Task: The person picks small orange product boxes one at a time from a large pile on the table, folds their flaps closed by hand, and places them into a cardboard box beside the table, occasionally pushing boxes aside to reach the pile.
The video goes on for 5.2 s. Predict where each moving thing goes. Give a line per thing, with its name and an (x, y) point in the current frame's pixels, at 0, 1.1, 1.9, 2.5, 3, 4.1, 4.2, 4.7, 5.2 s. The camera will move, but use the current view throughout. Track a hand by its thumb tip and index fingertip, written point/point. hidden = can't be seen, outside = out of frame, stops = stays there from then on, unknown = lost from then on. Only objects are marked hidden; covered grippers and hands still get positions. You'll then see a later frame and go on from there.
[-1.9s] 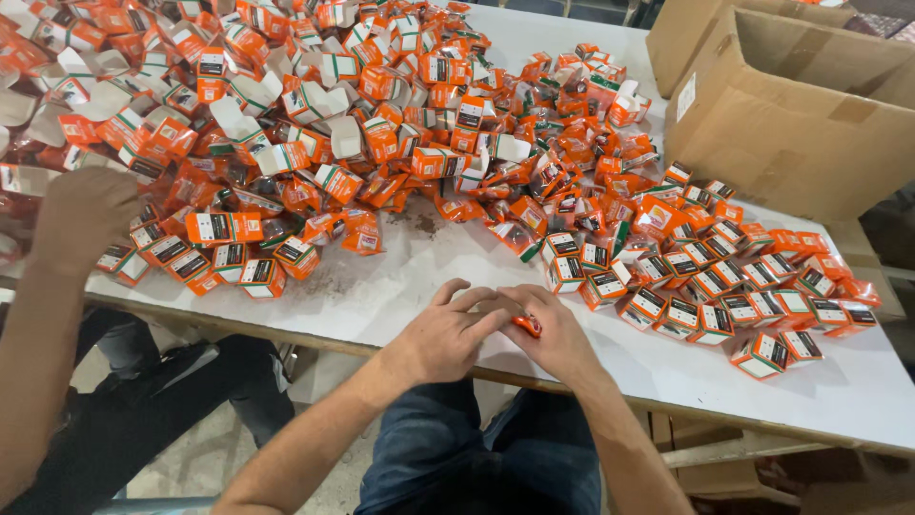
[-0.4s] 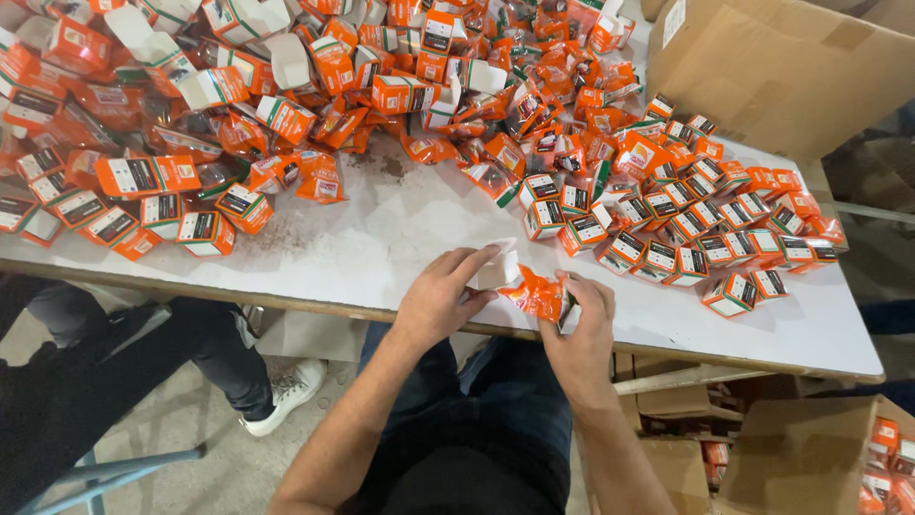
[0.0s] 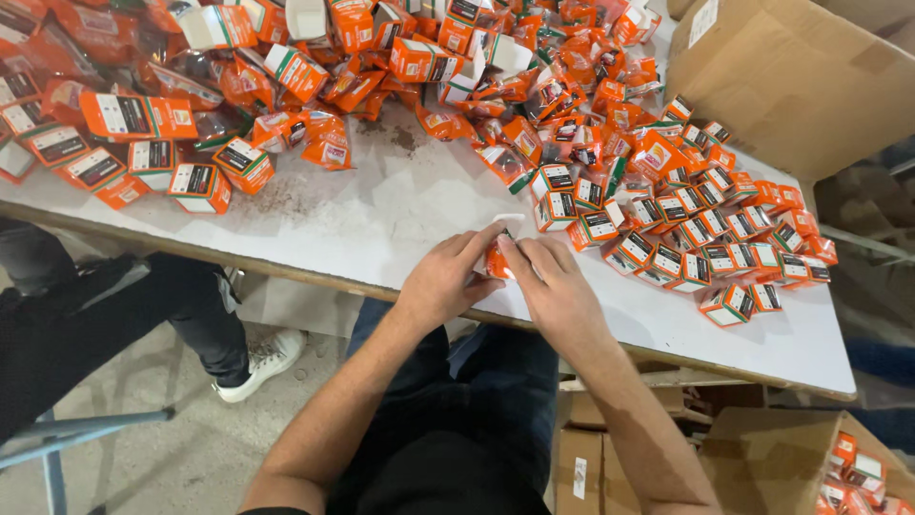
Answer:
small orange product box: (497, 249) (498, 265) (496, 263) (498, 275) (495, 274) (497, 277) (496, 277) (530, 234) (530, 234)
orange plastic packet: (505, 164) (505, 164) (505, 164) (505, 164) (505, 164) (505, 164) (505, 164) (505, 164) (488, 213)
left hand: (498, 289)/(504, 223) (485, 292)/(489, 251) (479, 292)/(490, 269) (482, 297)/(477, 269) (486, 297)/(489, 274) (487, 300)/(487, 281) (484, 297)/(485, 281) (487, 220)/(512, 188) (472, 221)/(491, 200)
right hand: (526, 284)/(507, 240) (500, 286)/(505, 258) (501, 279)/(509, 255) (499, 291)/(504, 274) (499, 288)/(502, 275) (505, 292)/(505, 282) (504, 297)/(503, 282) (539, 279)/(559, 264) (535, 265)/(554, 233)

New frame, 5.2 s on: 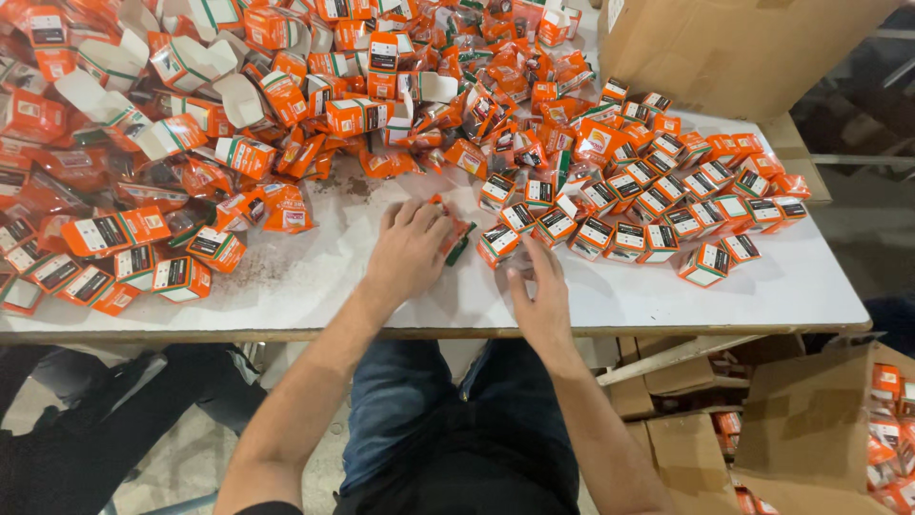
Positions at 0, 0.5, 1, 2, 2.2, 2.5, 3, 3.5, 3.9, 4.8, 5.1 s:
small orange product box: (497, 245) (494, 236) (507, 229) (539, 211) stops
orange plastic packet: (452, 233) (431, 230) (431, 230) (451, 272) (466, 259) (498, 271) (489, 267) (491, 291) (472, 271) (460, 291) (464, 287)
small orange product box: (356, 116) (356, 116) (356, 116) (396, 141) (418, 221) (459, 288) (456, 285) (460, 278) (458, 284) (463, 282) (458, 289)
left hand: (443, 245)/(454, 221) (482, 256)/(481, 246) (541, 245)/(551, 233) (400, 165)/(378, 126) (427, 247)/(393, 183) (443, 313)/(469, 272) (441, 307)/(442, 289) (458, 307)/(453, 266) (457, 316)/(457, 256) (463, 315)/(460, 274) (458, 312)/(448, 272)
right hand: (514, 271)/(524, 237) (512, 271)/(507, 253) (532, 278)/(552, 250) (450, 284)/(456, 273) (470, 269)/(465, 248) (499, 251)/(490, 250) (477, 261)/(475, 248) (492, 305)/(512, 255) (478, 293)/(468, 273) (466, 295)/(467, 275) (463, 295)/(465, 273)

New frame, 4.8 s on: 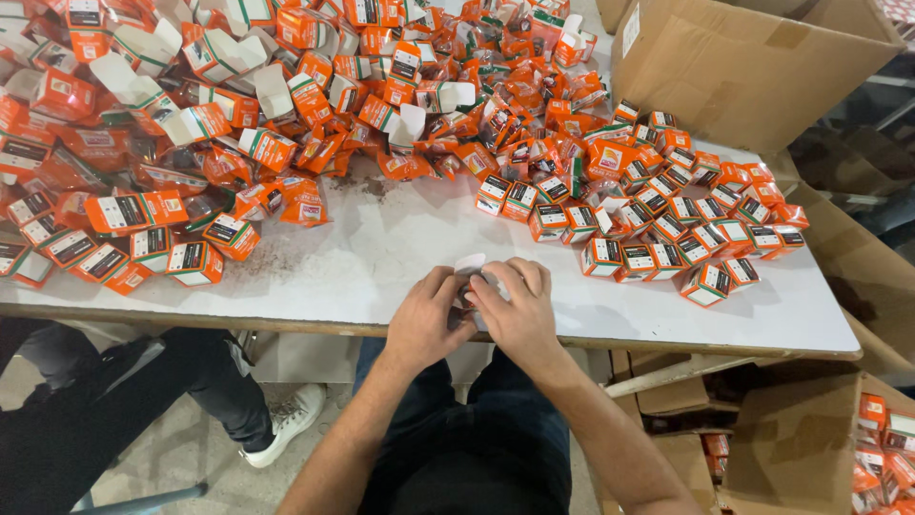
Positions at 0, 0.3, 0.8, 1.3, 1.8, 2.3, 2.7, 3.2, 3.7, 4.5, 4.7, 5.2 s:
small orange product box: (470, 286) (465, 293) (477, 277) (479, 289) (479, 298) (473, 296) (518, 226) stops
orange plastic packet: (405, 166) (405, 166) (405, 166) (405, 166) (405, 166) (405, 166) (417, 168) (473, 313) (466, 330) (510, 312) (512, 312) (505, 317)
small orange product box: (406, 129) (406, 129) (406, 129) (406, 129) (406, 129) (406, 129) (406, 129) (406, 129) (392, 150) (475, 312) (479, 308) (475, 302)
left hand: (467, 319)/(468, 278) (463, 316)/(457, 276) (467, 313)/(471, 285) (467, 322)/(467, 297) (468, 319)/(458, 293) (463, 317)/(467, 304) (426, 185)/(426, 143) (451, 193)/(450, 182) (418, 176)/(406, 162) (474, 346)/(479, 302) (473, 347)/(477, 304) (460, 333)/(469, 286)
right hand: (472, 300)/(475, 280) (469, 300)/(473, 278) (488, 294)/(488, 267) (493, 295)/(495, 266) (481, 306)/(483, 286) (478, 323)/(477, 301) (533, 276)/(547, 250) (469, 313)/(479, 299) (459, 338)/(453, 311) (499, 294)/(507, 271) (489, 309)/(501, 281) (497, 299)/(498, 281)

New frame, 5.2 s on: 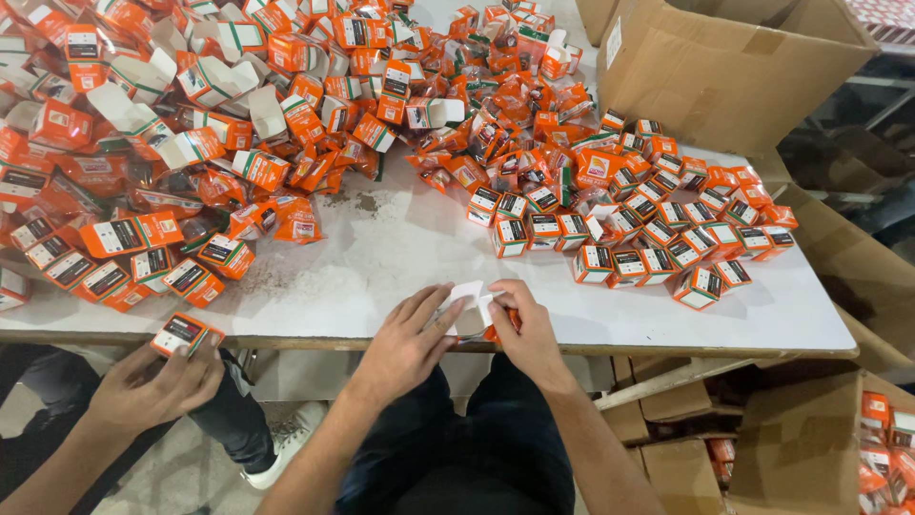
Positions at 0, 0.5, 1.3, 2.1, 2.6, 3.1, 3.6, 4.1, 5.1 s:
orange plastic packet: (500, 326) (504, 321) (464, 307) (470, 302) (461, 296) (453, 300) (470, 293) hidden hidden
small orange product box: (469, 312) (474, 300) (461, 291) (461, 291) (461, 295) (451, 292) (463, 293) (465, 295) (465, 300)
left hand: (456, 343)/(462, 296) (464, 329)/(461, 289) (456, 338)/(455, 289) (467, 325)/(464, 287) (465, 321)/(452, 306) (457, 318)/(428, 291) (462, 325)/(464, 296) (463, 327)/(454, 306) (460, 330)/(450, 308)
right hand: (492, 308)/(492, 290) (505, 316)/(513, 281) (455, 331)/(471, 273) (470, 322)/(475, 285) (478, 300)/(486, 271) (465, 308)/(462, 292) (474, 305)/(481, 274) (472, 304)/(475, 275) (471, 303)/(463, 284)

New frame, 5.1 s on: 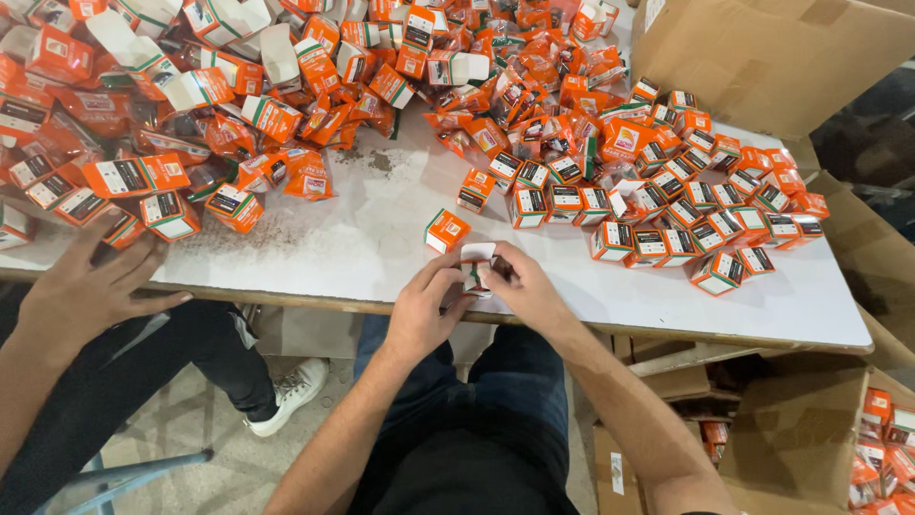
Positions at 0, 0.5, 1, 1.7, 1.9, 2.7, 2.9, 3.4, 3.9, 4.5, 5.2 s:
small orange product box: (478, 272) (475, 279) (470, 281) (489, 215) (530, 190) hidden hidden hidden hidden hidden hidden
small orange product box: (476, 190) (476, 190) (476, 190) (506, 166) (527, 155) hidden hidden hidden hidden hidden hidden
small orange product box: (446, 230) (446, 230) (446, 230) (471, 185) (478, 182) (503, 175) stops
orange plastic packet: hidden hidden hidden hidden hidden (467, 278) (465, 309) hidden hidden (501, 277) (508, 265)
small orange product box: (457, 69) (457, 69) (457, 69) (457, 69) (457, 69) (457, 69) (467, 70) (462, 100) (461, 163) (478, 272) (492, 264)
left hand: (469, 301)/(460, 278) (464, 302)/(456, 261) (456, 308)/(461, 297) (502, 237)/(504, 150) (537, 233)/(543, 135) (460, 203)/(460, 183) (462, 108)/(458, 73) (439, 111)/(454, 94) (465, 206)/(462, 135) (472, 308)/(457, 271) (487, 281)/(483, 249)
right hand: (481, 274)/(474, 254) (477, 293)/(472, 268) (478, 304)/(470, 274) (477, 234)/(495, 184) (523, 197)/(550, 153) (475, 286)/(477, 262) (466, 314)/(479, 292) (464, 264)/(463, 245) (488, 286)/(477, 265) (484, 273)/(497, 249) (495, 273)/(507, 245)

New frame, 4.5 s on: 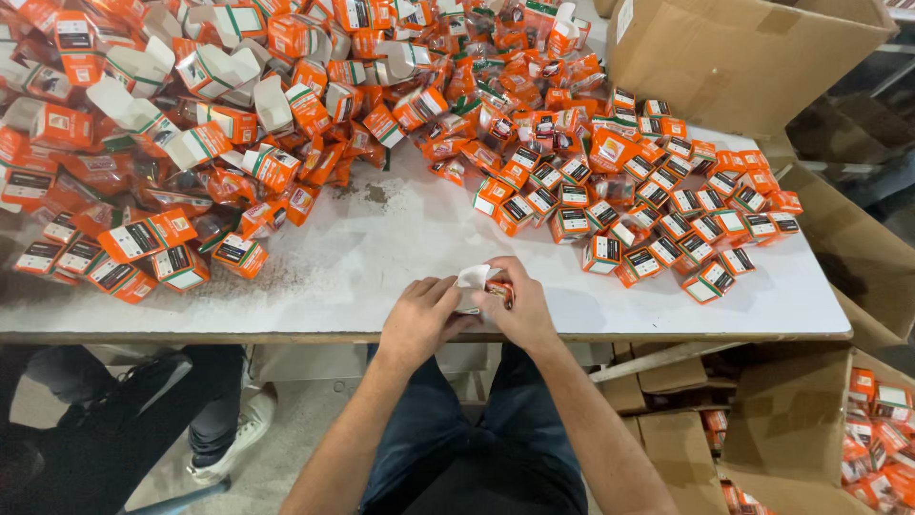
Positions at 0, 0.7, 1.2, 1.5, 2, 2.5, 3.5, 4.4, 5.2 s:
small orange product box: (476, 290) (489, 281) (480, 295) (478, 292) (488, 287) (484, 283) (485, 299) (553, 242) (553, 242)
orange plastic packet: hidden hidden hidden hidden hidden hidden (450, 171) (450, 171) (439, 295)
left hand: (473, 325)/(456, 291) (485, 297)/(480, 268) (496, 317)/(485, 259) (492, 317)/(482, 274) (494, 312)/(485, 278) (478, 316)/(472, 294) (477, 318)/(472, 285) (459, 239)/(473, 189) (400, 163)/(396, 131)
right hand: (482, 290)/(492, 265) (492, 289)/(502, 261) (510, 313)/(499, 286) (487, 303)/(492, 282) (499, 298)/(497, 279) (492, 292)/(493, 278) (497, 311)/(484, 289) (547, 277)/(554, 255) (426, 313)/(436, 287)

